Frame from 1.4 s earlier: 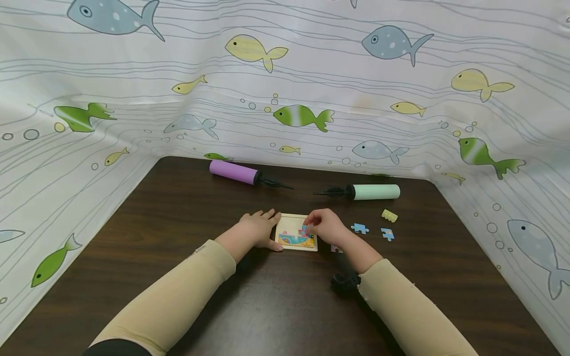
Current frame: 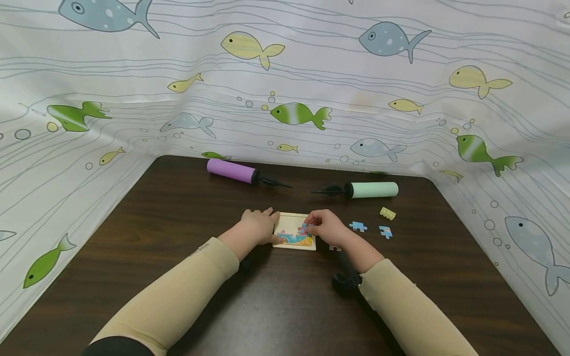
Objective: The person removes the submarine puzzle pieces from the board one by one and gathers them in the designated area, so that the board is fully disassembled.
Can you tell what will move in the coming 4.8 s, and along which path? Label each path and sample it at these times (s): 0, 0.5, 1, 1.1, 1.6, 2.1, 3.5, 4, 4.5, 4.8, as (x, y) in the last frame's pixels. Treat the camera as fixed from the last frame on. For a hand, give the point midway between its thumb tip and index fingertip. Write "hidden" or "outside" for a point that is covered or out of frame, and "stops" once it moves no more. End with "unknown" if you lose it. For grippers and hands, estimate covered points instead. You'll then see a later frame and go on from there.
pink and blue puzzle piece: (304, 229) (306, 227) (335, 224) (348, 226) (383, 249) (384, 255) stops
right hand: (301, 230) (303, 226) (333, 223) (345, 225) (383, 248) (379, 249) (279, 239) stops

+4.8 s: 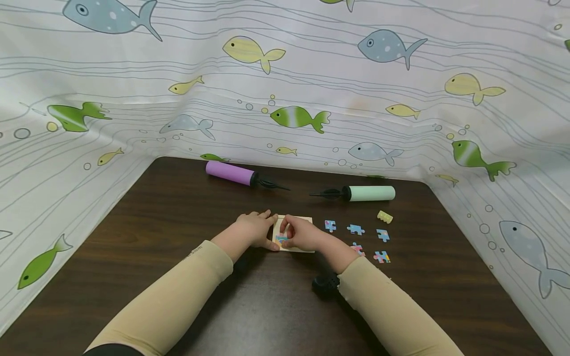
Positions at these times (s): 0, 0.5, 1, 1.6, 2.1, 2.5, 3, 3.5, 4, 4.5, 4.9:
orange and blue corner puzzle piece: (281, 239) (284, 238) (285, 238) (290, 232) (322, 240) (334, 266) stops
right hand: (277, 241) (279, 236) (280, 232) (287, 225) (318, 235) (329, 258) (332, 262) (323, 251) (295, 245) stops

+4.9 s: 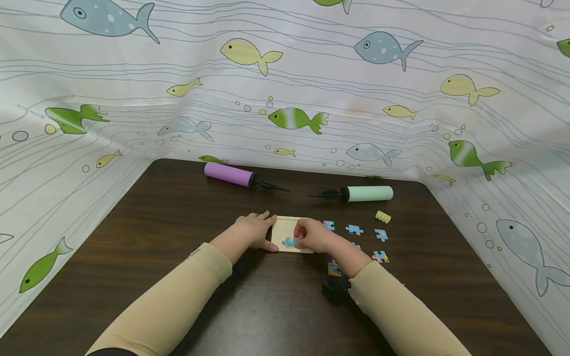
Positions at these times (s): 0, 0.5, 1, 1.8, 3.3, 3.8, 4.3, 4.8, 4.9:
turquoise edge puzzle piece: (291, 242) (292, 241) (297, 240) (325, 240) (360, 276) stops
right hand: (290, 244) (292, 239) (297, 239) (327, 240) (342, 255) (306, 243) (299, 244) stops

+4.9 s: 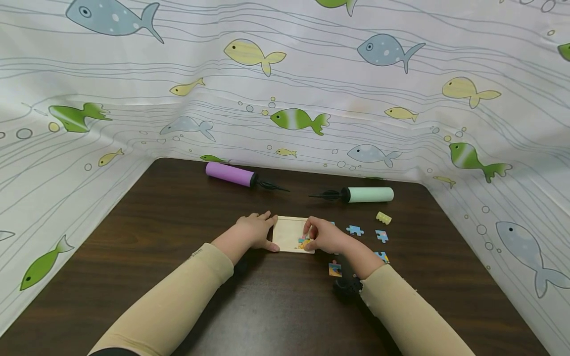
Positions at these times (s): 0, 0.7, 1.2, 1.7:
yellow and blue corner puzzle piece: (305, 242) (307, 242) (347, 246) hidden
right hand: (301, 243) (304, 234) (344, 240) unknown

